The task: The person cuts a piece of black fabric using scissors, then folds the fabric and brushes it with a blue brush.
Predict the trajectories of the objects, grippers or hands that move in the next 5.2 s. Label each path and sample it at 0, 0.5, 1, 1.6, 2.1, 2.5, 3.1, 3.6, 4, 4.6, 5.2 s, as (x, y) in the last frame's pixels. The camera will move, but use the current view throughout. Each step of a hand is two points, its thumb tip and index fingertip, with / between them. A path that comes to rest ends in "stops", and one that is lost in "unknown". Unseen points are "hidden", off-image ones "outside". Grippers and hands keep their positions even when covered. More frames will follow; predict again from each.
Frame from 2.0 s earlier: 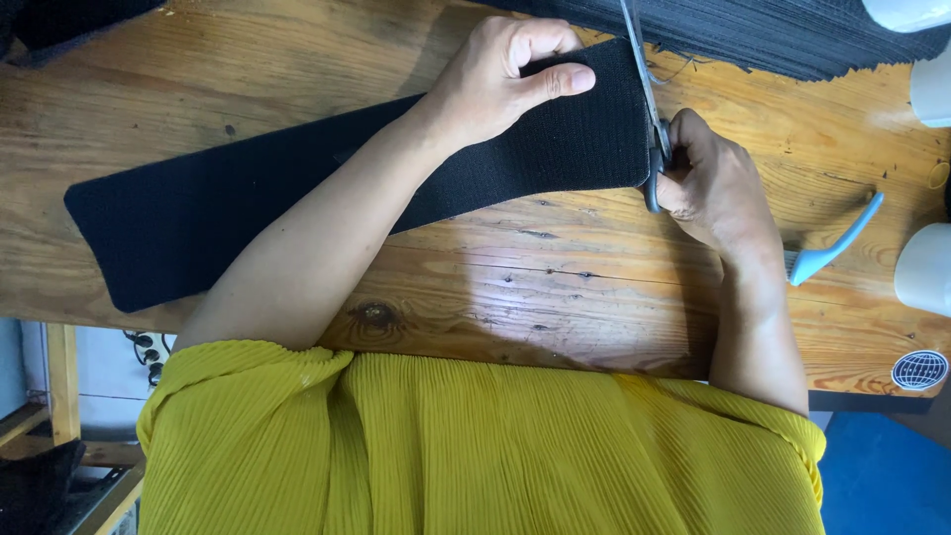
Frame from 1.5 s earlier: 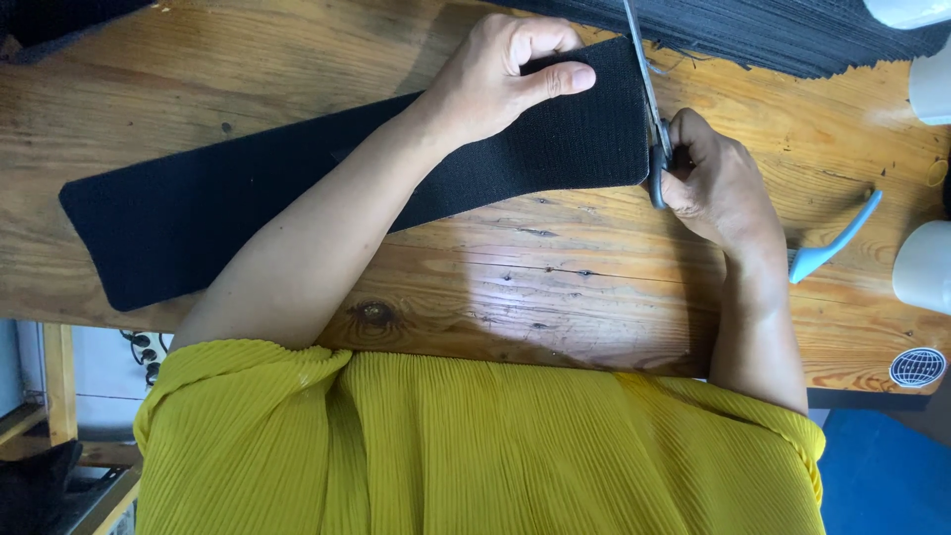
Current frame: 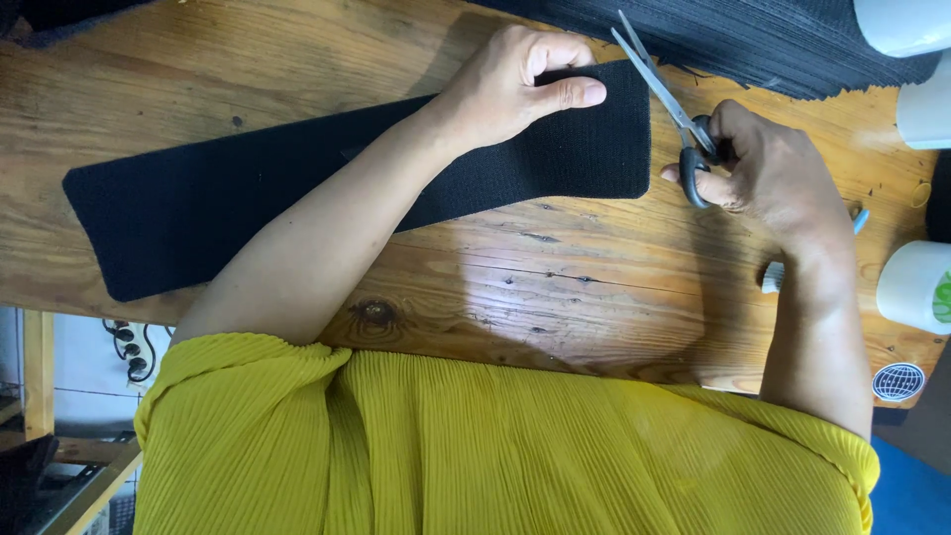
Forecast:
black-handled scissors: (681, 119) (664, 114) (668, 114) (680, 116) (679, 111) (687, 114) (726, 98) (705, 101) (681, 124) stops
left hand: (609, 91)/(551, 94) (607, 87)/(550, 93) (607, 89)/(558, 97) (608, 93)/(543, 92) (606, 92)/(542, 90) (606, 97)/(553, 101) (605, 98)/(587, 101) (599, 103)/(612, 79) (600, 110)/(603, 98) stops
right hand: (669, 180)/(720, 157) (656, 168)/(684, 152) (651, 173)/(690, 154) (669, 175)/(711, 156) (669, 170)/(712, 147) (680, 167)/(729, 155) (695, 166)/(739, 146) (701, 175)/(731, 138) (695, 194)/(736, 147) (692, 187)/(739, 145) (700, 189)/(732, 153)

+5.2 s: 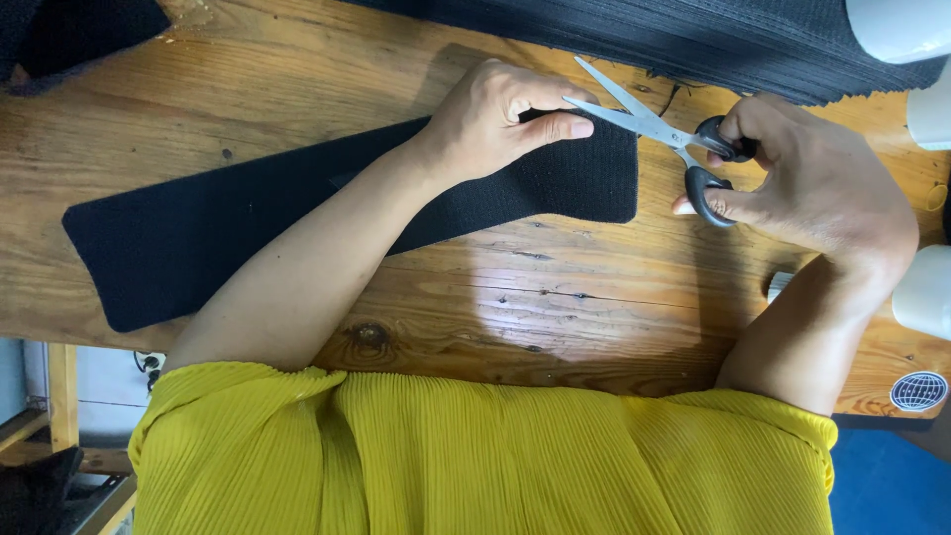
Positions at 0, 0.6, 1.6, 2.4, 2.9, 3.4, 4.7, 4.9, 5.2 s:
black-handled scissors: (675, 138) (674, 139) (673, 132) (669, 133) (675, 133) (812, 64) (719, 179) (719, 201) (719, 201)
left hand: (592, 128)/(596, 119) (591, 129)/(597, 121) (592, 126)/(581, 125) (591, 126)/(595, 121) (591, 127)/(595, 121) (591, 114)/(572, 124) (587, 101)/(533, 112) (585, 104)/(525, 109) (592, 123)/(587, 119)
right hand: (698, 201)/(731, 164) (691, 203)/(738, 172) (688, 199)/(721, 166) (684, 195)/(731, 155) (685, 188)/(735, 154) (744, 121)/(777, 116) (736, 228)/(753, 206) (751, 224)/(758, 214) (653, 187)/(648, 134)

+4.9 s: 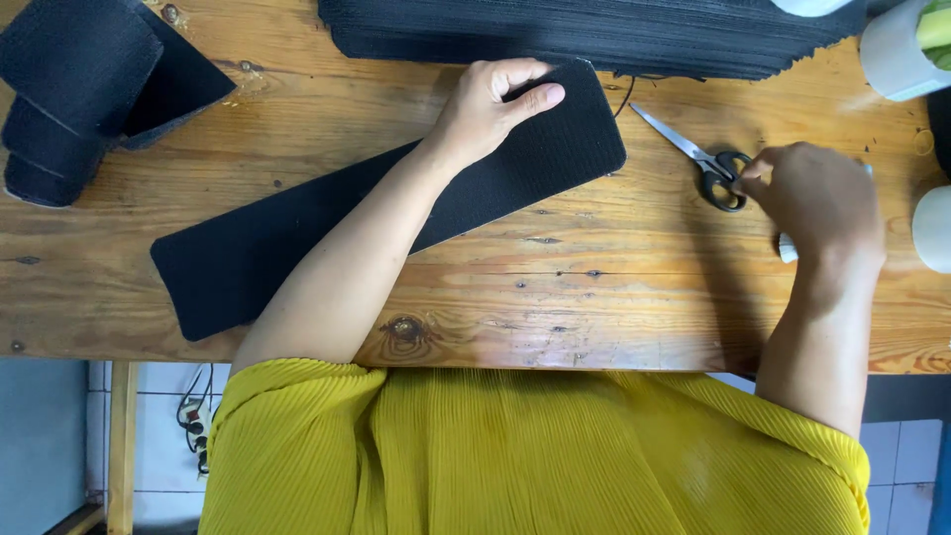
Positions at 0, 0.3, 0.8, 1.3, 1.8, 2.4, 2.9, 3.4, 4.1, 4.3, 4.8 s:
black fabric strip with logo cutout: (377, 190) (383, 193) (392, 185) (574, 154) (587, 143) (555, 168) (489, 174) (470, 177) (474, 185) stops
left hand: (563, 88)/(516, 104) (570, 98)/(568, 102) (579, 91)/(576, 54) (422, 147)/(425, 117) (412, 166)/(409, 140) (438, 198)/(424, 159) (423, 175)/(421, 113) (454, 217)/(476, 136) (464, 160)/(449, 131) (468, 158)/(451, 135) (470, 149)/(457, 138)
right hand: (745, 185)/(751, 178) (632, 138)/(623, 109) (603, 117)/(614, 142) (796, 84)/(807, 112) (808, 85)/(825, 121) (771, 98)/(762, 106) (684, 149)/(680, 169) (678, 142)/(690, 142) (700, 119)/(686, 138) (710, 106)/(678, 132) (691, 105)/(675, 107)

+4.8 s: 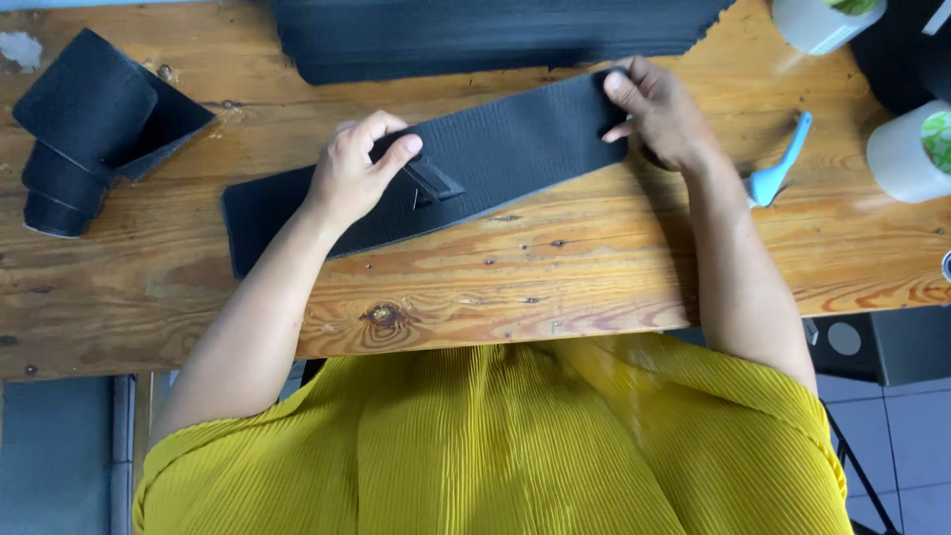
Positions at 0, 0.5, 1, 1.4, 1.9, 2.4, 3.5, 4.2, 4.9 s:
black fabric strip with logo cutout: (432, 177) (428, 167) (436, 159) (427, 127) (458, 127) (478, 107) (494, 116) (493, 107) (484, 106)
left hand: (418, 139)/(408, 135) (415, 135)/(401, 127) (384, 134)/(372, 126) (386, 112)/(357, 107) (321, 134)/(293, 101) (281, 132)/(258, 98) (293, 121)/(270, 103) (292, 123)/(260, 126) (283, 118)/(246, 128)
right hand: (611, 74)/(602, 82) (625, 62)/(610, 53) (636, 69)/(636, 62) (636, 98)/(631, 86) (661, 105)/(647, 93) (683, 107)/(681, 108) (690, 113)/(685, 102) (692, 122)/(690, 121) (681, 115)/(680, 110)

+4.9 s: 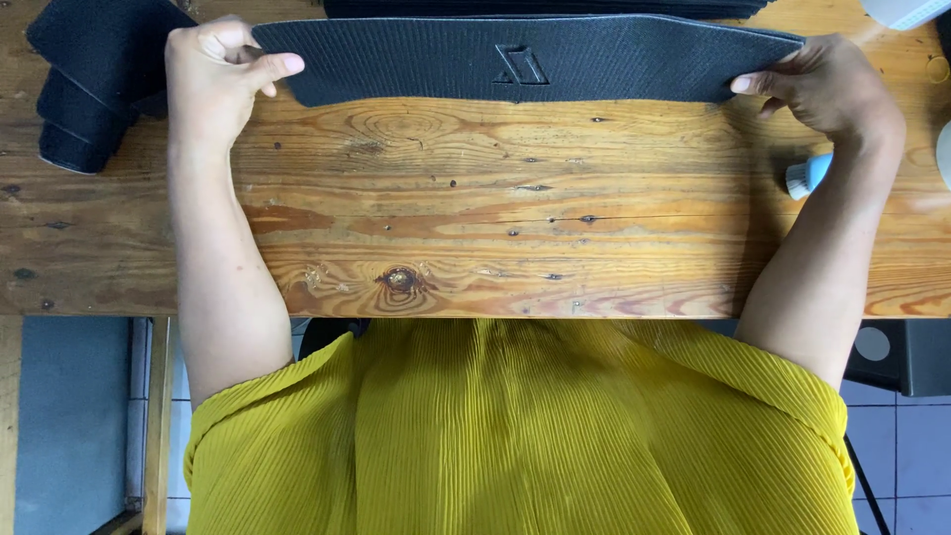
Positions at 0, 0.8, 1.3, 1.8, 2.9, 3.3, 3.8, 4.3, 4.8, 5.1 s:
black fabric strip with logo cutout: (522, 62) (509, 77) (507, 86) (514, 63) (518, 59) (518, 59) (512, 72) (510, 87) (513, 103) (514, 141)
plain black fabric strip: hidden (513, 20) (511, 36) hidden hidden hidden (440, 11) (492, 16) (510, 21) (511, 74)
left hand: (306, 61)/(268, 69) (283, 39)/(282, 42) (283, 40)/(282, 46) (284, 39)/(278, 51) (283, 35)/(254, 62) (293, 45)/(258, 68) (290, 61)/(273, 40) (287, 43)/(275, 25) (297, 51)/(279, 35) (265, 51)/(290, 55)
right hand: (737, 87)/(736, 81) (725, 87)/(711, 71) (727, 69)/(715, 53) (738, 63)/(723, 49) (739, 57)/(728, 42) (743, 54)/(730, 44) (740, 47)/(734, 51) (757, 25)/(755, 40) (747, 32)/(755, 34) (746, 41)/(737, 44)

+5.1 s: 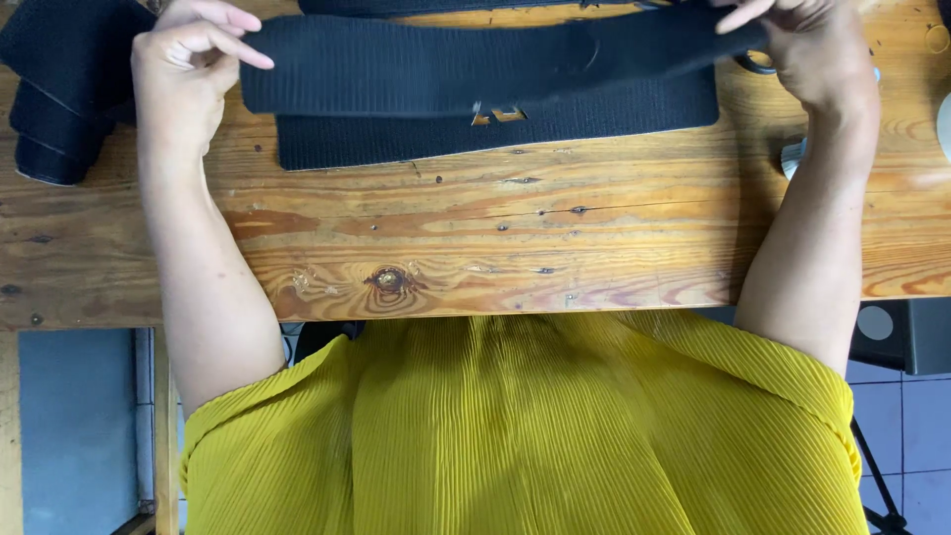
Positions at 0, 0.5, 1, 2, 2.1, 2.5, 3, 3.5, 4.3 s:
blue brush: (796, 153) (796, 153) (796, 153) (796, 153) (796, 153) (858, 136) (817, 41) hidden hidden
black fabric strip with logo cutout: (498, 131) (498, 131) (493, 156) (327, 171) stops
plain black fabric strip: (492, 65) (496, 80) (496, 99) (487, 120) stops
left hand: (239, 52)/(264, 56) (332, 79)/(327, 19) (354, 140)/(357, 56) (503, 175)/(514, 101) (504, 174)/(514, 104) (508, 171)/(514, 102) (507, 169)/(511, 105) (510, 165)/(515, 100) (509, 166)/(517, 98)
right hand: (736, 20)/(726, 23) (695, 69)/(689, 27) (685, 89)/(675, 36) (768, 66)/(777, 29) (818, 72)/(844, 31) (854, 106)/(861, 71) outside (684, 49)/(669, 19) (645, 145)/(664, 7)

